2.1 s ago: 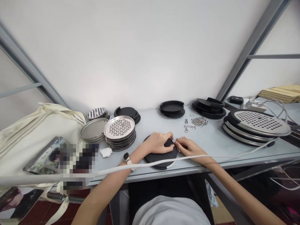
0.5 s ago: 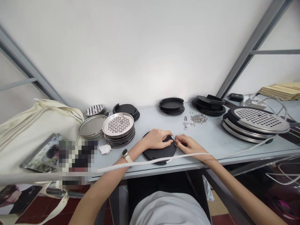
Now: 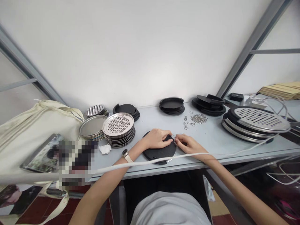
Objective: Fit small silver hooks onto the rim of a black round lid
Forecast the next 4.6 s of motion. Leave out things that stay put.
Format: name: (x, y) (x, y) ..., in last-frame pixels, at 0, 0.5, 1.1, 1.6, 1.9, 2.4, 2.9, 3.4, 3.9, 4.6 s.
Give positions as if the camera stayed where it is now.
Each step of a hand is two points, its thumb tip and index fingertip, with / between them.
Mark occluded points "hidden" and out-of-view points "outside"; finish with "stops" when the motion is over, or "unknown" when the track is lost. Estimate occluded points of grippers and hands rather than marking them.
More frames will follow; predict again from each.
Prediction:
left hand: (172, 141)/(172, 137) (172, 141)/(172, 137) (172, 141)/(171, 138) (172, 141)/(171, 137) (172, 142)/(170, 139) (172, 142)/(171, 138) (171, 140)/(171, 136) (172, 142)/(167, 140) (172, 142)/(172, 137) (172, 142)/(173, 139)

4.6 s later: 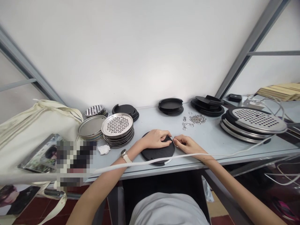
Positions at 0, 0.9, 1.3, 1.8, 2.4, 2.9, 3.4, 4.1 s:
right hand: (173, 140)/(181, 146) (173, 138)/(179, 145) (173, 140)/(177, 148) (173, 139)/(174, 146) (173, 139)/(176, 147) (172, 139)/(176, 148) (172, 140)/(178, 149) (172, 140)/(179, 149)

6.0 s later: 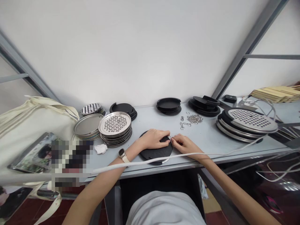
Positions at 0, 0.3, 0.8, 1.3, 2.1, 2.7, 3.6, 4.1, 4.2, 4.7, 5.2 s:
left hand: (170, 142)/(168, 140) (170, 142)/(168, 141) (169, 142)/(169, 137) (169, 140)/(170, 134) (170, 141)/(175, 135) (171, 142)/(177, 138) (171, 142)/(177, 137) (171, 143)/(177, 137) stops

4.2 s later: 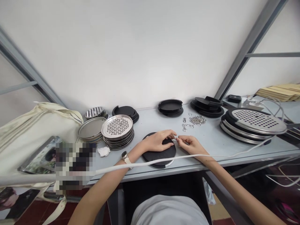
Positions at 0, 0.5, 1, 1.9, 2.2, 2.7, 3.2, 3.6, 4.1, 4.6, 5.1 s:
left hand: (172, 145)/(178, 137) (172, 145)/(177, 138) (171, 144)/(177, 138) (170, 143)/(176, 135) (171, 143)/(176, 136) (169, 143)/(174, 138) (169, 141)/(170, 138) (171, 146)/(173, 135) (172, 148)/(176, 137) (171, 146)/(177, 134) (169, 142)/(174, 130)
right hand: (176, 139)/(185, 145) (173, 142)/(182, 149) (174, 141)/(183, 146) (172, 141)/(176, 147) (173, 142)/(180, 149) (173, 142)/(178, 148) (174, 140)/(179, 148) (175, 139)/(178, 146) (174, 142)/(181, 149) (174, 142)/(179, 148) (174, 142)/(178, 147)

